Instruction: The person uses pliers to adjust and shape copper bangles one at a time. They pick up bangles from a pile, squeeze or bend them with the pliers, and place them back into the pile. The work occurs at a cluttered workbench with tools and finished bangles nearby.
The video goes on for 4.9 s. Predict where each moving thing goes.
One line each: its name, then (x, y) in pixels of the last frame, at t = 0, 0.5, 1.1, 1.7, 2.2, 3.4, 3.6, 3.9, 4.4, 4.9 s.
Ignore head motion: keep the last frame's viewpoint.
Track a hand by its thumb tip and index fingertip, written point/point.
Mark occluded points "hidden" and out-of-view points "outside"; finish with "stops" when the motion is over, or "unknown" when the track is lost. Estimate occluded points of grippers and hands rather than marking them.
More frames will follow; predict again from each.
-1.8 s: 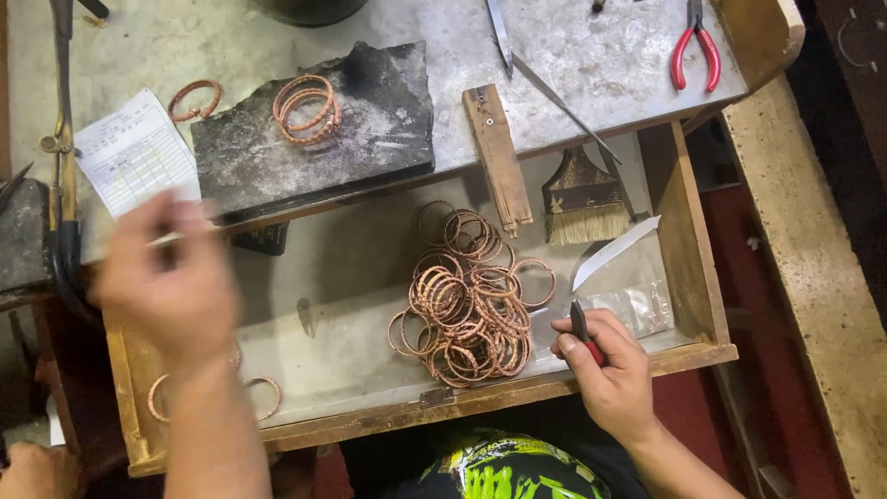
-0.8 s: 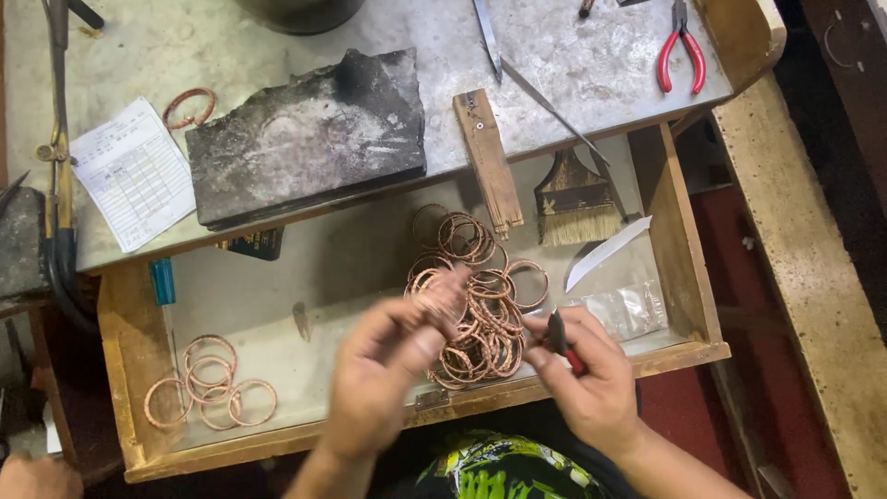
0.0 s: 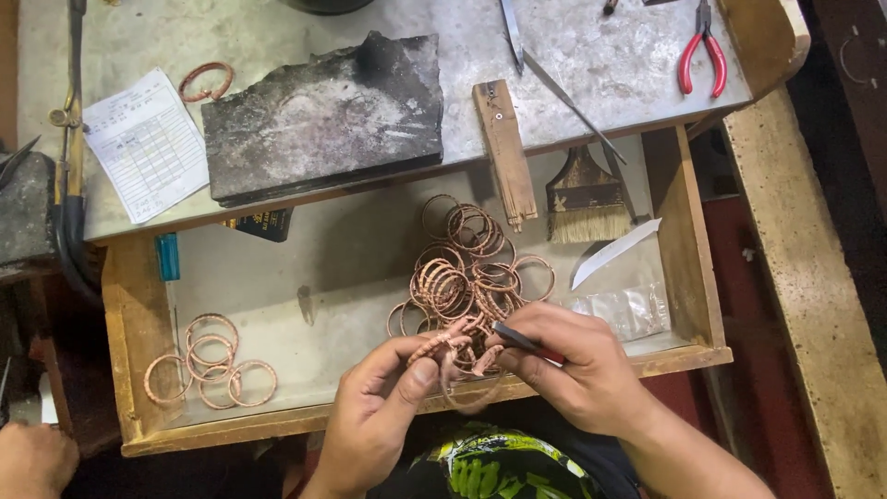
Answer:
red-handled pliers with dark jaws: (527, 342) (554, 355) (582, 388) (585, 386) (587, 390) (557, 397) (574, 410) (565, 418) (565, 384) (553, 381)
twisted copper bangle: (474, 376) (483, 368) (490, 403) (494, 412) (488, 409) (485, 441) (487, 450) (491, 460) (514, 448) (514, 449)
twisted copper bangle: (446, 351) (373, 425) (413, 482) (411, 494) (408, 488) hidden hidden hidden hidden hidden
twisted copper bangle: (434, 349) (365, 434) (399, 489) (395, 498) (394, 494) hidden hidden hidden hidden hidden
left hand: (430, 366)/(449, 339) (382, 379)/(350, 381) (452, 419)/(452, 398) (448, 426)/(451, 412) (443, 424)/(446, 400) (484, 490)/(463, 453) (489, 496)/(471, 461) (496, 493)/(481, 470) (493, 465)/(480, 443) (501, 482)/(484, 458)
right hand: (508, 357)/(498, 340) (514, 366)/(506, 350) (535, 394)/(530, 372) (531, 400)/(530, 375) (534, 398)/(531, 378) (517, 410)/(506, 387) (525, 426)/(522, 401) (525, 431)/(514, 409) (519, 419)/(514, 400) (508, 419)/(504, 399)

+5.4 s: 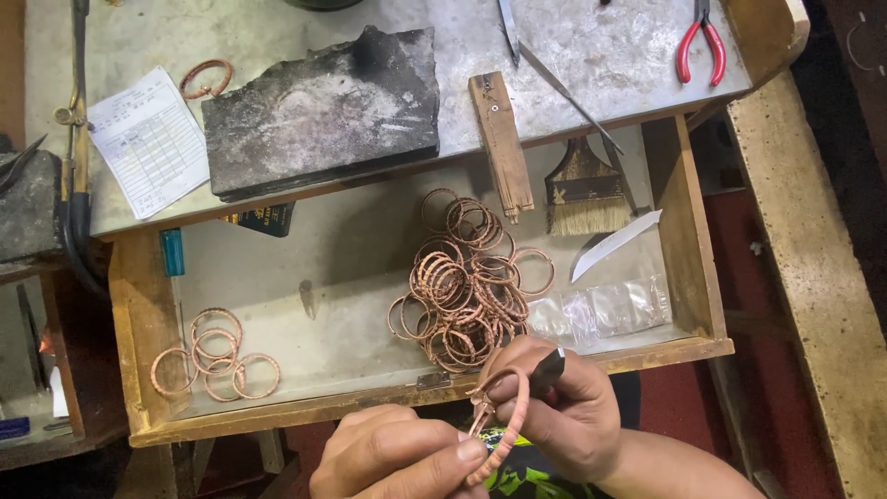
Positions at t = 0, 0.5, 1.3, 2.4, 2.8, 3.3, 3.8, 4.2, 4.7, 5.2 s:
red-handled pliers with dark jaws: (546, 373) (573, 374) (599, 393) (574, 383) (620, 400) (610, 394) (593, 407) (575, 371) (577, 332) (578, 337)
twisted copper bangle: (498, 424) (503, 443) (510, 448) (516, 444) (521, 445) (517, 438) (503, 450) (486, 407) (162, 221) (463, 291)
twisted copper bangle: hidden hidden (403, 480) (440, 477) hidden hidden hidden hidden (181, 312) (386, 347)
twisted copper bangle: hidden hidden (392, 487) (427, 483) hidden hidden hidden hidden (177, 315) (386, 354)
left hand: (494, 471)/(481, 439) (500, 479)/(494, 458) (453, 434)/(450, 407) (489, 420)/(484, 400) (483, 423)/(473, 409) (468, 456)/(460, 424) (466, 460)/(455, 449) (460, 457)/(446, 431) (189, 257)/(180, 241) (418, 312)/(408, 285)
right hand: (505, 410)/(500, 398) (527, 397)/(520, 387) (534, 404)/(531, 398) (522, 406)/(517, 391) (548, 404)/(549, 390) (544, 410)/(543, 382) (542, 410)/(528, 393) (538, 386)/(527, 356) (552, 335)/(544, 324) (551, 339)/(545, 326)

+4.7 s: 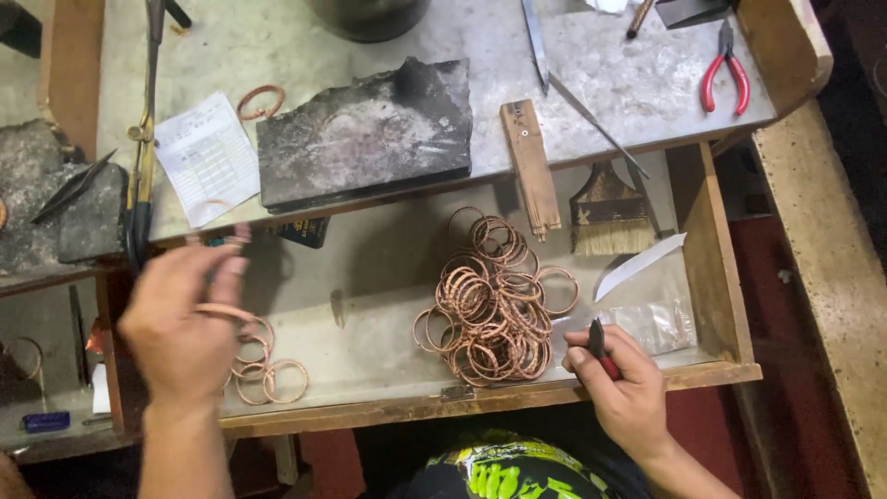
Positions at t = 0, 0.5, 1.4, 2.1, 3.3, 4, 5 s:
red-handled pliers with dark jaws: (600, 349) (601, 354) (548, 343) (573, 331) (598, 397) (577, 376) (569, 389)
twisted copper bangle: (215, 229) (490, 304) stops
twisted copper bangle: (226, 313) (414, 356) (493, 367) (514, 353) (505, 419) (528, 431) (535, 444)
twisted copper bangle: (222, 316) (413, 363) (490, 372) (438, 420) (418, 474) hidden hidden
left hand: (235, 263)/(229, 247) (445, 323)/(436, 296) (461, 386)/(477, 348) (398, 415)/(397, 409) (470, 422)/(470, 391) (512, 448)/(502, 436) (530, 493)/(515, 479)
right hand: (575, 351)/(567, 341) (574, 355)/(568, 342) (530, 358)/(522, 370) (555, 356)/(543, 350) (557, 417)/(546, 399) (548, 404)/(532, 395) (545, 420)/(528, 416)

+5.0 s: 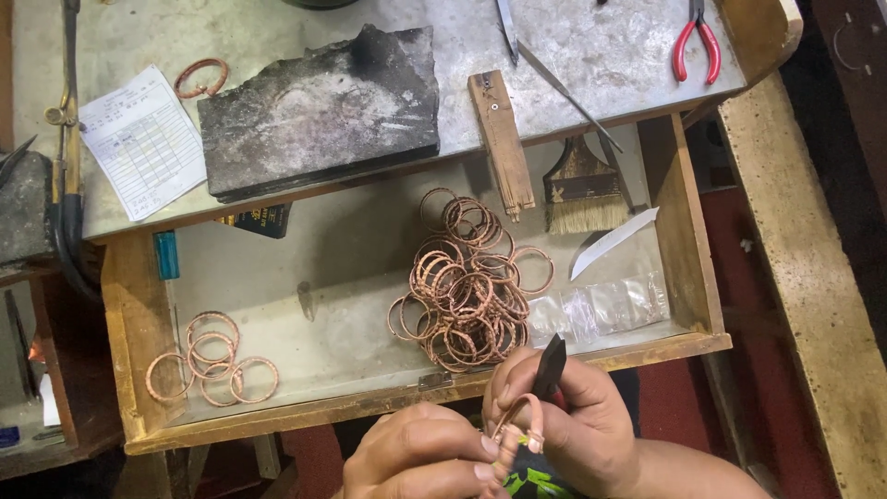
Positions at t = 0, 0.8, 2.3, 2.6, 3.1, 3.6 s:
red-handled pliers with dark jaws: (549, 376) (552, 379) (538, 341) (538, 361) (542, 366) (529, 405)
twisted copper bangle: (516, 435) (480, 436) (490, 419) (484, 426) (496, 434) (475, 446)
left hand: (512, 488)/(496, 475) (501, 486)/(468, 451) (476, 466)/(471, 437) (466, 492)/(464, 446) (496, 483)/(472, 463) (479, 487)/(482, 466)
right hand: (525, 410)/(508, 405) (528, 417)/(512, 409) (514, 384)/(493, 367) (511, 398)/(487, 389) (511, 403)/(503, 395) (489, 438)/(487, 435)

